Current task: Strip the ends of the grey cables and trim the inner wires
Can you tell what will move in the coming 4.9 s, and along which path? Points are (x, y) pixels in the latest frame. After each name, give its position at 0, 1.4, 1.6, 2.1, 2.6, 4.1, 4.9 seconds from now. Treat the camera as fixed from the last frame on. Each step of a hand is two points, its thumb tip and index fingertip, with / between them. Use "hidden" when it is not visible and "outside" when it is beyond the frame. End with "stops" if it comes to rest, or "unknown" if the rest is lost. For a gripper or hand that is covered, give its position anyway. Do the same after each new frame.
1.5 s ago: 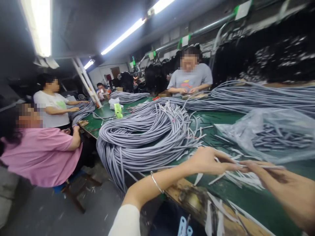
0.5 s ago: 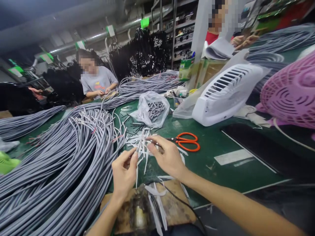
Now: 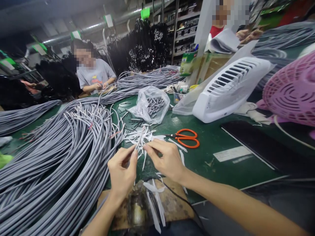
grey cable with stripped end: (137, 147) (137, 151) (137, 151) (136, 149) (143, 153) (139, 154) (137, 155)
left hand: (137, 152)/(139, 146) (135, 153)/(138, 149) (135, 155)/(138, 149) (135, 151)/(139, 147) (140, 156)/(142, 150) (138, 155)/(141, 153) (136, 153)/(139, 152)
right hand: (145, 145)/(144, 153) (143, 150)/(142, 157) (143, 149)/(144, 159) (143, 146)/(148, 154) (141, 145)/(146, 145) (142, 156)/(141, 162) (141, 159)/(139, 164)

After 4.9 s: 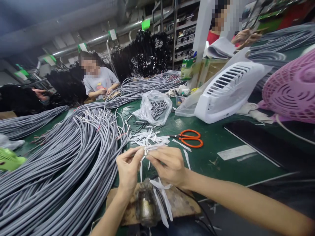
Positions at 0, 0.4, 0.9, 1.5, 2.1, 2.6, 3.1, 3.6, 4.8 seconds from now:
grey cable with stripped end: (145, 151) (132, 144) (138, 145) (143, 148) (143, 150) (143, 150) (140, 146) (145, 150) (137, 146)
left hand: (143, 149)/(146, 149) (137, 143)/(136, 145) (139, 146)/(140, 147) (143, 150)/(145, 151) (145, 152)/(145, 149) (144, 150)/(145, 149) (141, 147)/(144, 147) (144, 148)/(144, 151) (136, 142)/(140, 140)
right hand: (149, 154)/(147, 159) (147, 168)/(145, 173) (148, 144)/(146, 149) (146, 147)/(148, 156) (148, 152)/(145, 156) (148, 151)/(145, 155) (147, 147)/(149, 157) (150, 155)/(147, 160) (141, 150)/(147, 141)

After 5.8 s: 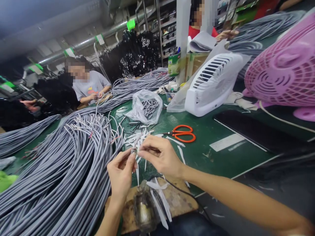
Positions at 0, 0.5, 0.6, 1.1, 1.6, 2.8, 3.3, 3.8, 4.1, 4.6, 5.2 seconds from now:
short thin black sleeve: (153, 151) (154, 153) (149, 153) (152, 155) hidden hidden hidden hidden hidden hidden (149, 157)
left hand: (135, 153)/(135, 149) (134, 151)/(134, 153) (134, 153)/(133, 152) (134, 156)/(134, 155) (134, 159)/(137, 154) (128, 152)/(133, 162) (130, 154)/(134, 161) (132, 157)/(133, 154) (132, 157)/(133, 152) (130, 154)/(135, 156) (130, 152)/(132, 163)
right hand: (139, 152)/(141, 156) (141, 148)/(144, 146) (138, 155)/(140, 148) (142, 149)/(141, 155) (141, 159)/(137, 161) (136, 145)/(135, 148) (139, 144)/(141, 145) (141, 143)/(142, 145) (143, 143)/(143, 144) (138, 159)/(139, 163) (136, 151)/(139, 160)

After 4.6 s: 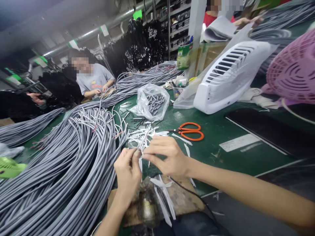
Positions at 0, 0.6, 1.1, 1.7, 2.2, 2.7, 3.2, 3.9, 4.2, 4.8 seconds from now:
grey cable with stripped end: (140, 151) (135, 148) (134, 147) (139, 149) (138, 148) (137, 150) (138, 151) (137, 152) (140, 149) (132, 155)
short thin black sleeve: hidden (154, 155) (159, 150) (157, 150) (155, 153) (154, 154) (155, 155) (155, 154) (157, 151) (164, 135)
left hand: (135, 150)/(139, 152) (135, 148)/(136, 159) (137, 149)/(138, 156) (139, 151)/(139, 152) (139, 152)/(132, 148) (138, 153)/(127, 151) (138, 154)/(132, 150) (137, 154)/(132, 151) (141, 154)/(139, 149) (138, 153)/(128, 164)
right hand: (143, 156)/(144, 160) (141, 148)/(143, 157) (147, 141)/(158, 155) (144, 148)/(158, 159) (142, 148)/(152, 161) (141, 150)/(151, 162) (142, 150)/(150, 163) (142, 150)/(152, 163) (144, 145)/(154, 158) (151, 135)/(154, 136)

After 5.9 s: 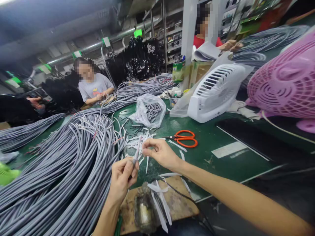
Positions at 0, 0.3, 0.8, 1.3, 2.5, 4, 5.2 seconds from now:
grey cable with stripped end: (136, 158) (134, 154) (139, 154) (139, 155) (144, 158) (138, 160) (140, 156)
short thin black sleeve: (153, 148) (154, 149) (155, 151) (157, 152) (155, 147) (156, 163) (154, 173)
left hand: (133, 159)/(137, 172) (132, 156)/(135, 151) (136, 158)/(140, 154) (137, 159)/(140, 155) (141, 160)/(131, 171) (139, 160)/(130, 155) (139, 154)/(140, 164)
right hand: (139, 150)/(143, 151) (154, 135)/(156, 136) (145, 148)/(148, 152) (145, 149)/(147, 153) (150, 156)/(140, 136) (141, 161)/(143, 161) (144, 161)/(141, 169)

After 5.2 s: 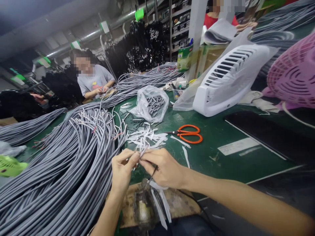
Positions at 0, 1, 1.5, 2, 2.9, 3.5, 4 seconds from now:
grey cable with stripped end: (139, 154) (135, 153) (136, 154) (135, 152) (148, 148) (145, 142) (151, 151)
short thin black sleeve: (154, 172) (154, 180) (158, 167) (162, 161) (170, 139) (170, 145) (167, 141)
left hand: (138, 153)/(139, 162) (135, 152)/(135, 153) (134, 155)/(134, 168) (132, 153)/(135, 153) (144, 152)/(147, 153) (143, 148)/(145, 144) (148, 155)/(153, 154)
right hand: (143, 160)/(140, 167) (145, 176)/(152, 186) (142, 156)/(137, 149) (142, 156)/(146, 164) (152, 138)/(153, 142) (155, 137)/(149, 143) (150, 139)/(159, 151)

